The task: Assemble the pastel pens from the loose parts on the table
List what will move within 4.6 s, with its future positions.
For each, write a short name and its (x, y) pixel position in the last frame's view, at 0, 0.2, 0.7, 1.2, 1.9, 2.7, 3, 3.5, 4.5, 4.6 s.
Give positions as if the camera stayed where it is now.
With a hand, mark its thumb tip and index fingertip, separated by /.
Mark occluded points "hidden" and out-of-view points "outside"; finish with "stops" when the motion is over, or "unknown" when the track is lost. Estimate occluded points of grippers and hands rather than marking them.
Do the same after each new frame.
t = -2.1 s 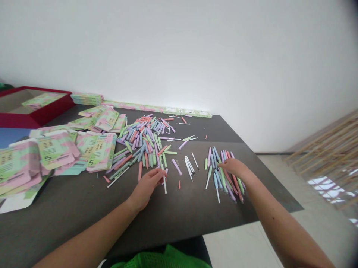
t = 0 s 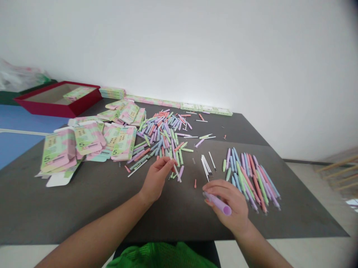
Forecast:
purple pen barrel: (218, 203) (204, 188) (186, 183) (186, 177) (208, 169) (212, 173) (207, 172) (202, 175) (205, 171) (207, 171)
white pen refill: (177, 172) (177, 172) (177, 169) (181, 167) (200, 157) (203, 158) (197, 162) (192, 166) (197, 162) (199, 162)
left hand: (173, 162)/(176, 166) (173, 162)/(176, 165) (175, 164)/(177, 168) (182, 161)/(181, 167) (203, 159)/(202, 162) (167, 178)/(166, 181) (183, 156)/(181, 160) (185, 150)/(186, 152) (184, 156)/(184, 155) (179, 155)/(179, 154)
right hand: (208, 198)/(205, 196) (200, 191)/(199, 190) (189, 190)/(191, 192) (185, 183)/(180, 176) (202, 164)/(196, 164) (204, 166)/(198, 169) (199, 169)/(193, 173) (195, 172)/(191, 179) (199, 170)/(193, 174) (200, 169)/(194, 173)

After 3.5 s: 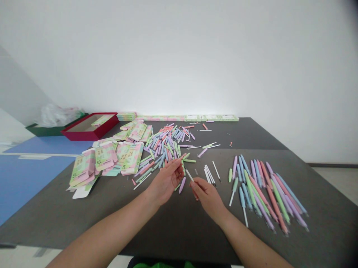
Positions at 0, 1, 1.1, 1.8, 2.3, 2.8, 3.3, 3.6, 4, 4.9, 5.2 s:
purple pen barrel: (195, 185) (198, 181) (199, 181) (202, 178) (197, 183) (197, 183) (191, 185) (192, 187) (190, 189) (245, 174) (305, 180)
white pen refill: (190, 176) (195, 173) (196, 172) (197, 170) (190, 177) (189, 177) hidden hidden hidden hidden hidden
purple pen top section: (182, 185) (182, 185) (182, 185) (181, 168) (171, 171) (170, 169) (178, 178) (180, 181) (179, 182) (236, 161) (292, 169)
left hand: (179, 162)/(181, 163) (181, 168)/(182, 166) (178, 166)/(179, 166) (182, 172)/(180, 174) (173, 172)/(171, 173) (170, 170)/(169, 170) (184, 181)/(182, 181) (185, 183)/(184, 184) (186, 185)/(184, 187) (197, 179)/(201, 171) (198, 200)/(205, 200)
right hand: (192, 183)/(190, 191) (196, 180)/(192, 185) (197, 179)/(193, 184) (199, 177)/(196, 183) (194, 183)/(194, 190) (194, 184)/(194, 190) (191, 190)/(186, 178) (193, 188)/(188, 174) (190, 192)/(185, 177) (240, 172)/(235, 177) (297, 176)/(295, 182)

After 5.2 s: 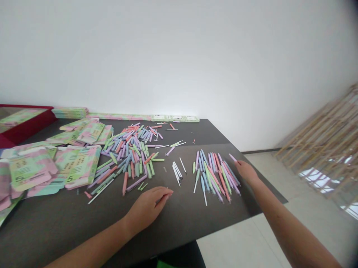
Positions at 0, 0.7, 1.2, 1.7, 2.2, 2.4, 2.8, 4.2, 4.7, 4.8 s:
purple pen barrel: (238, 163) (235, 171) stops
purple pen barrel: (137, 183) (137, 183) (137, 183) (139, 182) (139, 175) (137, 169) (144, 177) (186, 157) stops
left hand: (167, 196)/(174, 195) (164, 196)/(171, 194) (155, 188)/(161, 186) (135, 182)/(135, 184) (137, 180)/(135, 181) (135, 177)/(138, 180) (145, 180)/(150, 183) (160, 168)/(163, 168) (165, 155)/(166, 154) (166, 156)/(166, 156)
right hand: (235, 161)/(234, 166) (232, 163)/(233, 165) (235, 163)/(235, 164) (170, 164)/(168, 164) (154, 175)/(151, 175) (151, 173)/(149, 172) (142, 174)/(139, 176) (185, 156)/(181, 159) stops

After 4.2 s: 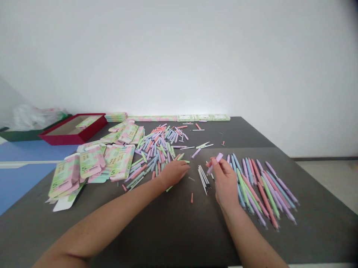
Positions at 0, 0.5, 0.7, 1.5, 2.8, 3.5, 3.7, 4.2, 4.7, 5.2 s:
purple pen barrel: (215, 162) (216, 161) (217, 161) (221, 160) (209, 162) (191, 176) (191, 175) (192, 173) (191, 174) (189, 175)
white pen refill: (202, 181) (202, 181) (202, 181) (203, 182) (194, 173) (168, 164) (179, 165) (184, 167) (184, 165) (180, 166)
left hand: (185, 170)/(188, 170) (190, 156)/(191, 156) (191, 157)/(191, 157) (200, 174)/(201, 173) (188, 158)/(188, 164) (170, 157)/(169, 159) (181, 164)/(181, 167) (187, 167)/(188, 169) (176, 158)/(178, 156) (176, 158)/(178, 156)
right hand: (214, 161)/(209, 164) (215, 159)/(210, 164) (216, 159)/(210, 163) (221, 157)/(214, 161) (208, 163)/(202, 165) (188, 179)/(184, 178) (188, 179)/(185, 177) (189, 174)/(184, 172) (190, 173)/(185, 173) (187, 174)/(183, 178)

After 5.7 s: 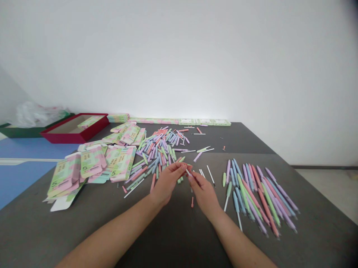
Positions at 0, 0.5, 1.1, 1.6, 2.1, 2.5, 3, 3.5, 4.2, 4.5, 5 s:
purple pen barrel: (191, 177) (197, 177) (210, 172) (205, 174) (201, 174) (202, 174) (196, 178) (193, 178) (197, 181) (196, 187) (192, 183)
white pen refill: (187, 171) (190, 169) (202, 161) (201, 162) (200, 162) (200, 163) (191, 169) (186, 169) hidden hidden hidden
purple pen top section: hidden hidden hidden hidden hidden hidden (173, 160) (176, 160) (185, 168) (185, 170) (180, 172)
left hand: (187, 166)/(189, 168) (190, 167)/(192, 162) (165, 160)/(165, 160) (145, 150)/(145, 149) (164, 157)/(162, 160) (167, 162)/(166, 161) (174, 155)/(177, 160) (183, 163)/(182, 165) (188, 171)/(187, 174) (187, 173)/(187, 177) (186, 175)/(185, 177)
right hand: (189, 177)/(185, 174) (193, 176)/(188, 174) (205, 170)/(199, 169) (203, 170)/(198, 170) (202, 171)/(197, 170) (202, 171)/(196, 170) (193, 176)/(188, 175) (190, 177)/(186, 179) (187, 180)/(188, 179) (188, 179)/(185, 182) (186, 182)/(185, 185)

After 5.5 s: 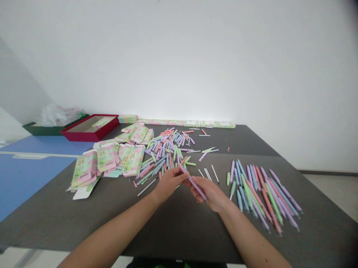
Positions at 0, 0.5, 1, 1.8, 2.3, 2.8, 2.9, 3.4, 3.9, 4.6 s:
purple pen barrel: (198, 190) (193, 193) (222, 182) (220, 184) (214, 182) stops
purple pen top section: (185, 171) (183, 181) (216, 170) (218, 170) (213, 170) (213, 170) (213, 170) (213, 170) hidden hidden
bunch of white refills: (208, 175) (208, 175) (208, 175) (208, 175) (199, 172) (188, 175) stops
purple pen barrel: hidden hidden (187, 150) (187, 150) (187, 150) (187, 150) (187, 150) (187, 150) (184, 149) (191, 164)
left hand: (189, 174)/(190, 178) (192, 181)/(191, 185) (193, 184)/(196, 183) (191, 183)/(195, 186) (190, 182)/(194, 186) (190, 183)/(195, 187) (191, 184)/(195, 188) (191, 185)/(196, 189) (192, 186)/(197, 191) (168, 165)/(169, 163)
right hand: (192, 177)/(188, 186) (192, 185)/(190, 191) (220, 178)/(216, 184) (218, 174)/(221, 174) (197, 179)/(202, 173) (226, 149)/(228, 146) (226, 150)/(228, 147) (196, 147)/(196, 144) (185, 151)/(185, 147) (188, 168)/(183, 165)

